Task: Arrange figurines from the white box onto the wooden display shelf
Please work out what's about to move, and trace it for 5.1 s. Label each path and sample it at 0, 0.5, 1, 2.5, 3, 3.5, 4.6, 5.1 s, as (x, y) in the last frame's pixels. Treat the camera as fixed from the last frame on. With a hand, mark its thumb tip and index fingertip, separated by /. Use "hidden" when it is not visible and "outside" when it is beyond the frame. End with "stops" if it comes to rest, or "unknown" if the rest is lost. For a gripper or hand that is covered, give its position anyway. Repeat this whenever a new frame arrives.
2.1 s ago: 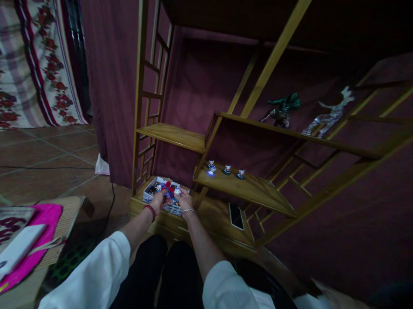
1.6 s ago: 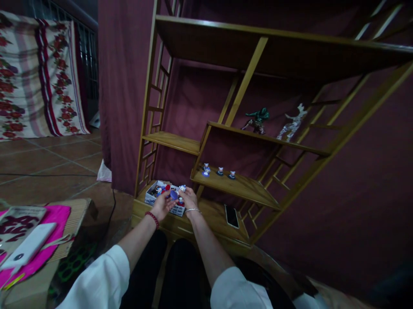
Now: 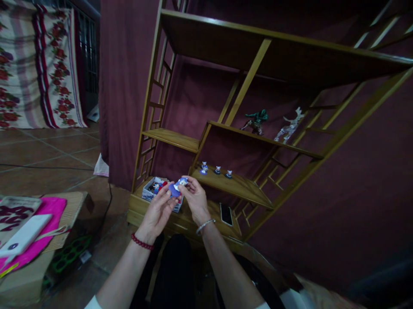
white cat figurine with purple base: (179, 186) (176, 186) (176, 187) (177, 199) (179, 201) stops
left hand: (172, 192)/(174, 183) (171, 191)/(172, 183) (170, 192)/(171, 186) (174, 204)/(173, 196) (176, 206)/(175, 197) (178, 207)/(177, 197) (176, 205)/(178, 201) (174, 205)/(176, 201)
right hand: (180, 186)/(182, 178) (177, 186)/(180, 178) (175, 188)/(178, 180) (177, 202)/(174, 195) (178, 203)/(177, 198) (179, 203)/(180, 199) (182, 206)/(175, 195) (180, 205)/(175, 200)

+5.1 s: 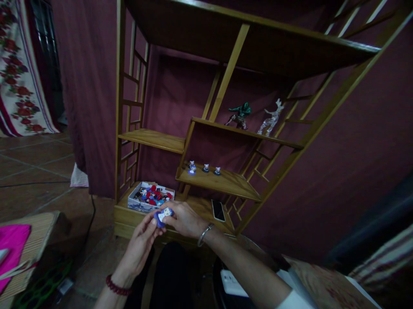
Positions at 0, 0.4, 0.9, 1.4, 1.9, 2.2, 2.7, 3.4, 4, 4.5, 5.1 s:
white cat figurine with purple base: (164, 216) (164, 215) (164, 215) (160, 216) (158, 221) (156, 227) (159, 236) (162, 238) (162, 227) (164, 237) (172, 217)
left hand: (158, 220)/(161, 213) (158, 220)/(159, 208) (159, 221)/(160, 208) (155, 220)/(159, 210) (156, 222)/(160, 213) (154, 229)/(158, 221) (158, 237)/(160, 235) (163, 234)/(164, 234) (161, 226)/(163, 225) (165, 236)/(166, 234) (169, 221)/(173, 216)
right hand: (165, 219)/(159, 213) (164, 218)/(160, 213) (165, 218)/(160, 214) (162, 217)/(154, 213) (161, 223)/(153, 220) (158, 226)/(149, 224) (162, 236)/(155, 230) (162, 235)/(157, 235) (164, 230)/(159, 224) (164, 237)/(161, 235) (172, 219)/(168, 212)

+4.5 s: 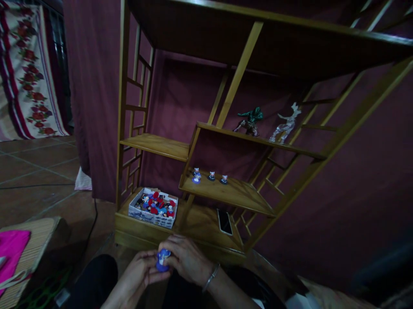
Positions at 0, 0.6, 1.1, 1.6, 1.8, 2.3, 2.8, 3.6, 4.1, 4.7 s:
white cat figurine with purple base: (163, 259) (173, 237) (177, 229) (177, 237) (178, 244) (198, 248) (213, 225) (219, 193) (218, 185) (216, 182)
left hand: (165, 258)/(166, 255) (169, 242)/(174, 235) (171, 234)/(176, 226) (172, 242)/(177, 236) (172, 247)/(178, 243) (193, 251)/(196, 240) (209, 229)/(211, 221) (216, 203)/(219, 197) (214, 196)/(217, 188) (212, 192)/(216, 187)
right hand: (162, 260)/(159, 257) (172, 239)/(168, 230) (178, 230)/(175, 218) (177, 237)/(173, 228) (179, 244)/(174, 234) (198, 249)/(193, 234) (213, 228)/(209, 219) (219, 195)/(216, 189) (217, 186)/(215, 181) (214, 184)/(213, 179)

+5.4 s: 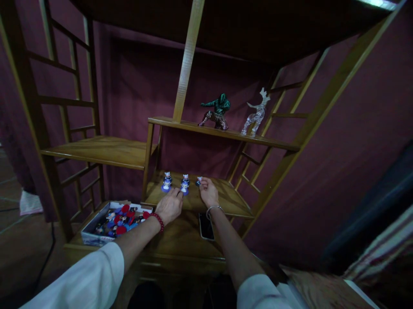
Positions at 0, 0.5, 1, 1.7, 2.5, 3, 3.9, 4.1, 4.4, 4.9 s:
white cat figurine with black base: (199, 181) (200, 181) (201, 181) (208, 183) stops
right hand: (202, 187)/(201, 179) (197, 184)/(204, 177) (198, 183)/(202, 180) (204, 185)/(208, 182) (188, 182)/(188, 175) (190, 182)/(189, 179) (193, 170)/(192, 168) (178, 170)/(176, 167) (167, 175)/(166, 169) (169, 178)/(165, 173)

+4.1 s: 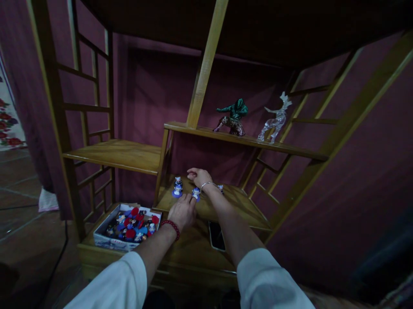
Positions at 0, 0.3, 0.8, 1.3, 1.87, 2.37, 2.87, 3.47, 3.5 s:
right hand: (190, 176)/(188, 172) (178, 180)/(177, 174) (179, 183)/(176, 178) (182, 183)/(179, 179) (182, 183)/(179, 176) (207, 181)/(205, 178) unknown

